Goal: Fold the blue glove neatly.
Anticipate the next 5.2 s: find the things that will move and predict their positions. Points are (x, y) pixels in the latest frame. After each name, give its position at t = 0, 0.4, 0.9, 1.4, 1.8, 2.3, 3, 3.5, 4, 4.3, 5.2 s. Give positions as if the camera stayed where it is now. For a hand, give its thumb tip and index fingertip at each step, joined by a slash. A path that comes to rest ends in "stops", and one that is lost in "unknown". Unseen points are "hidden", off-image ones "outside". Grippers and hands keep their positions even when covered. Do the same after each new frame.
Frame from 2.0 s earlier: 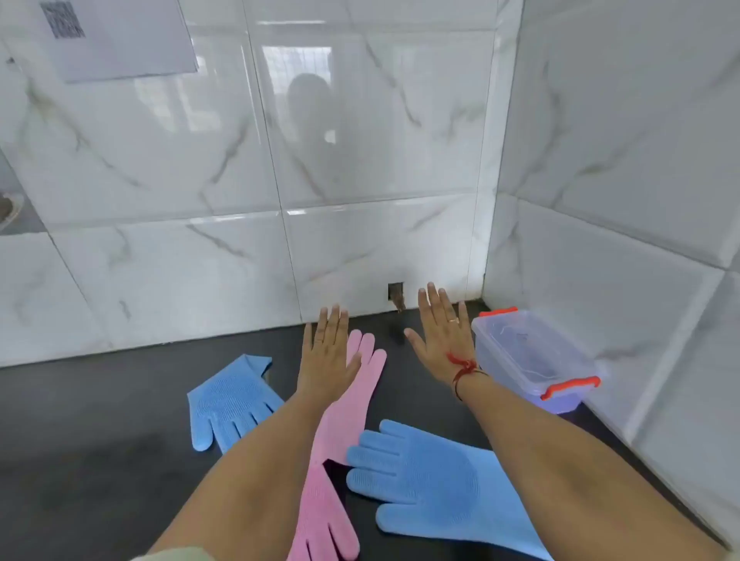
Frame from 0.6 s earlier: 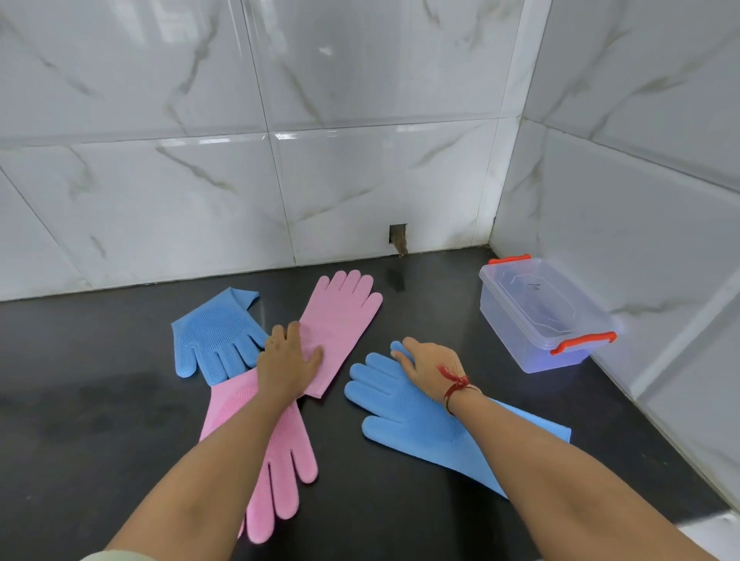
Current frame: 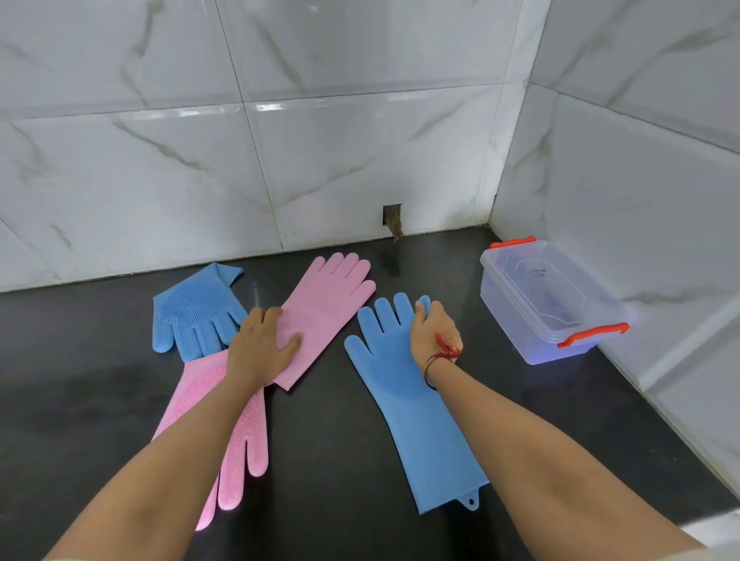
blue silicone glove: (414, 405) (470, 453) (470, 453) (470, 453) (470, 453) (470, 453) (470, 453) (470, 453) (470, 453) (470, 453) hidden
blue silicone glove: (197, 308) (197, 308) (178, 311) (217, 305) (344, 387) (397, 380) (407, 407) (411, 402) (405, 400) (403, 402) (398, 429)
left hand: (298, 332)/(278, 313) (256, 310)/(233, 302) (203, 334)/(204, 340) (232, 215)/(221, 233) (350, 277)/(374, 286) (342, 317)/(339, 306) (363, 331)/(356, 331) (361, 330)/(354, 333) (355, 329)/(338, 317) (347, 333)/(336, 332) (363, 400)/(353, 410)
right hand: (423, 301)/(423, 316) (420, 308)/(447, 301) (381, 298)/(391, 281) (328, 288)/(355, 216) (385, 344)/(362, 328) (415, 351)/(413, 331) (421, 355)/(423, 346) (458, 390)/(456, 364) (451, 389)/(464, 388) (452, 395)/(464, 402) (439, 447)/(450, 452)

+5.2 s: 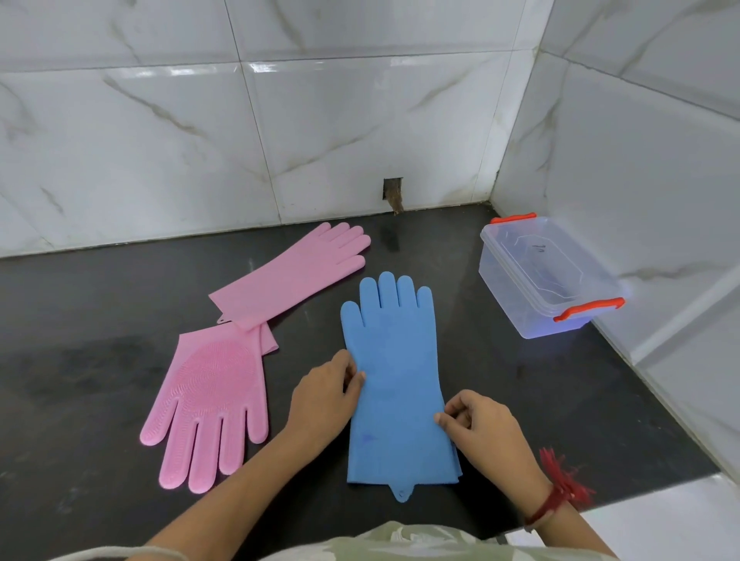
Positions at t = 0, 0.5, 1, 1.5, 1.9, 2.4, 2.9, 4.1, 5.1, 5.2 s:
blue silicone glove: (398, 387) (397, 385) (396, 385) (390, 326) (390, 323) (390, 324) (391, 321) (392, 319) (379, 332) (379, 330)
left hand: (361, 369)/(350, 378) (356, 350)/(335, 351) (338, 425)/(370, 417) (374, 433)/(368, 394) (356, 373)/(353, 396) (353, 378)/(387, 355) (346, 371)/(372, 343) (363, 369)/(373, 346) (353, 374)/(338, 385) (351, 364)/(338, 377)
right hand: (434, 414)/(445, 419) (433, 396)/(450, 400) (458, 438)/(422, 425) (439, 367)/(435, 376) (432, 355)/(435, 367) (433, 368)/(403, 353) (420, 372)/(406, 345) (427, 393)/(415, 343) (419, 369)/(418, 362) (419, 362)/(425, 369)

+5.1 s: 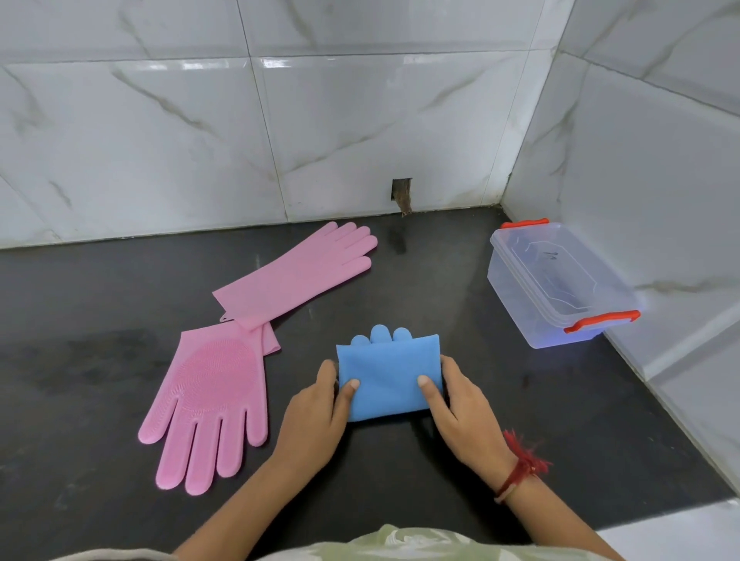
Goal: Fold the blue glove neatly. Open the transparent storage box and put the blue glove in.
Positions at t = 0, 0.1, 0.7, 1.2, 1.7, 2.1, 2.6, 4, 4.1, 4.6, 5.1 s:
left hand: (355, 380)/(340, 391) (353, 369)/(340, 382) (393, 371)/(385, 340) (392, 369)/(382, 326) (396, 369)/(386, 325) (464, 338)/(463, 285) (549, 331)/(554, 286) (509, 216)/(495, 225) (516, 221)/(496, 231) (508, 221)/(502, 235) (496, 252)/(493, 249)
right hand: (423, 378)/(422, 370) (423, 370)/(429, 377) (400, 357)/(394, 323) (395, 352)/(397, 319) (396, 355)/(402, 317) (469, 327)/(486, 288) (614, 352)/(595, 311) (512, 274)/(536, 277) (508, 277)/(535, 276) (518, 288)/(535, 285) (519, 282)/(534, 280)

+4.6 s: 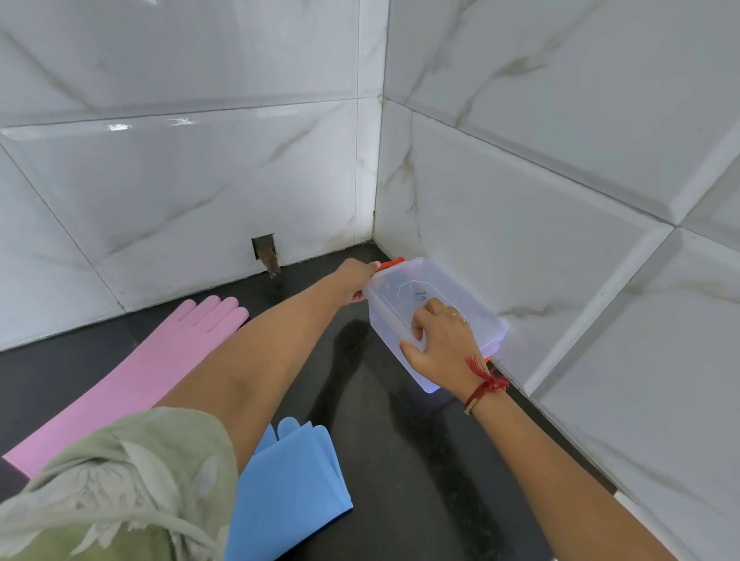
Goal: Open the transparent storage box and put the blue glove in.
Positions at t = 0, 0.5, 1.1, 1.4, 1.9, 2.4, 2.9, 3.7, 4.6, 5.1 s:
blue silicone glove: (289, 488) (289, 488) (289, 488) (289, 488) (289, 488) (289, 488) (289, 488) (308, 479) (282, 499) (308, 437)
blue silicone glove: (289, 430) (289, 430) (289, 430) (289, 430) (289, 430) (289, 430) (289, 430) (303, 441) (268, 446) (308, 380)
transparent plastic box lid: (435, 307) (435, 307) (431, 319) (432, 319) (443, 305) (492, 338) (523, 445) (526, 477) (507, 477) (507, 477)
left hand: (380, 262)/(378, 278) (376, 296)/(372, 296) (379, 287)/(378, 293) (374, 284)/(375, 289) (379, 285)/(377, 290) (379, 276)/(366, 300) (423, 361)/(378, 332) (314, 490)/(295, 447) (249, 505)/(234, 513) (276, 452)/(270, 415)
right hand: (400, 340)/(415, 332) (400, 334)/(414, 326) (395, 256)/(389, 259) (404, 259)/(394, 265) (426, 240)/(396, 241) (559, 295)/(532, 274) (653, 482)/(625, 479) (627, 557)/(569, 523) (282, 468)/(299, 463) (323, 426)/(317, 399)

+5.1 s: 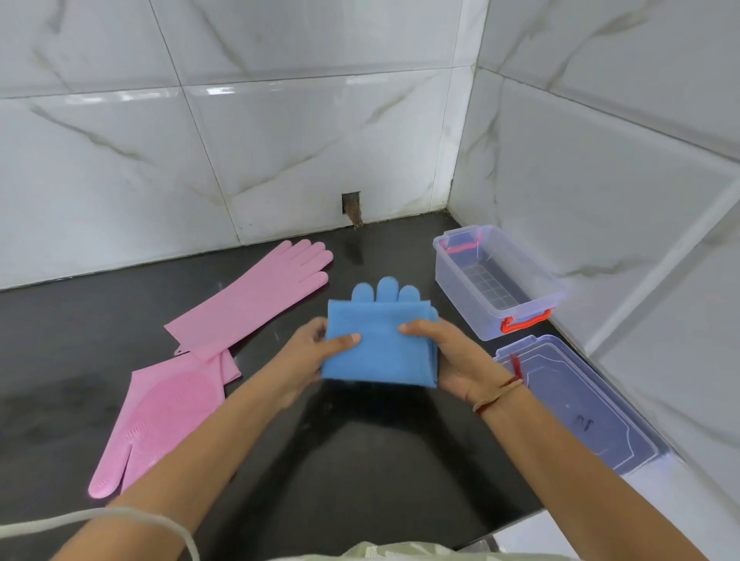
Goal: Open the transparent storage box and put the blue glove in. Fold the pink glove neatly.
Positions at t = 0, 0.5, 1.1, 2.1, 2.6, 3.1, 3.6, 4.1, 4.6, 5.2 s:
blue silicone glove: (382, 340) (484, 246) (491, 266) (483, 289) (468, 286) stops
blue silicone glove: (387, 294) (508, 206) (517, 240) (493, 261) (493, 265) stops
pink silicone glove: (250, 301) (250, 301) (250, 301) (250, 301) (250, 301) (250, 301) (249, 291) (310, 331) (324, 364) (311, 355)
left hand: (360, 337)/(351, 324) (471, 225)/(463, 218) (489, 243)/(473, 232) (473, 283)/(469, 269) (428, 270)/(423, 255) (244, 344)/(219, 318) (250, 319)/(251, 311) (319, 316)/(341, 324) (319, 303)/(338, 323) (302, 306)/(334, 304)
right hand: (397, 328)/(392, 314) (515, 231)/(499, 226) (508, 268)/(514, 256) (473, 292)/(473, 275) (458, 263)/(458, 246) (286, 346)/(287, 323) (270, 349)/(264, 312) (345, 284)/(318, 286) (337, 294)/(308, 312) (331, 315)/(346, 287)

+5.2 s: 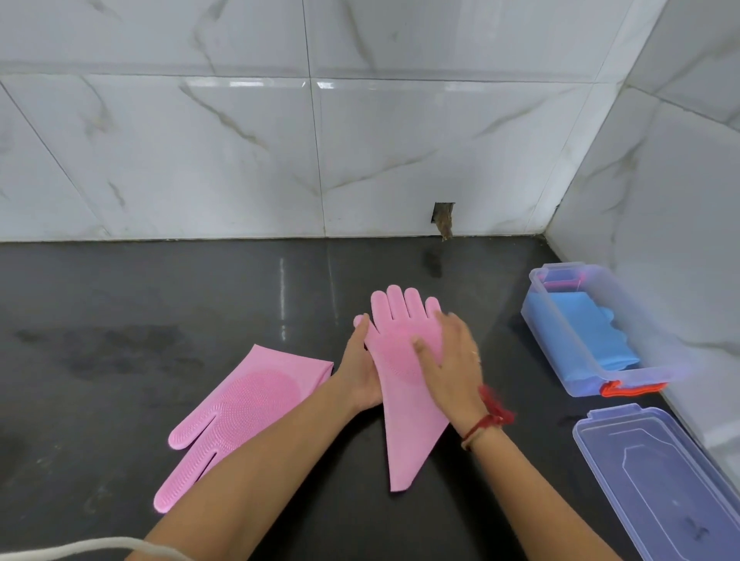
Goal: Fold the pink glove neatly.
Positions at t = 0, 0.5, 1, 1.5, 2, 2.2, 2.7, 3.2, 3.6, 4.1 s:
pink silicone glove: (407, 382) (388, 401) (398, 402) (381, 406) stops
pink silicone glove: (249, 407) (249, 407) (249, 407) (249, 407) (249, 407) (245, 409) (251, 458) (386, 403) (379, 394) (412, 379)
left hand: (385, 315)/(415, 319) (418, 367)/(411, 323) (423, 361)/(412, 322) (412, 360)/(405, 323) (300, 473)/(276, 399) (252, 450)/(262, 432) (289, 380)/(317, 397) (249, 309)/(340, 323) (365, 341)/(379, 332) (387, 333)/(377, 321)
right hand: (414, 332)/(432, 305) (429, 391)/(432, 348) (423, 423)/(432, 370) (391, 427)/(409, 371) (361, 425)/(371, 377) (340, 433)/(339, 388) (282, 436)/(288, 393) (399, 335)/(385, 322) (399, 336)/(386, 311) (430, 342)/(428, 332)

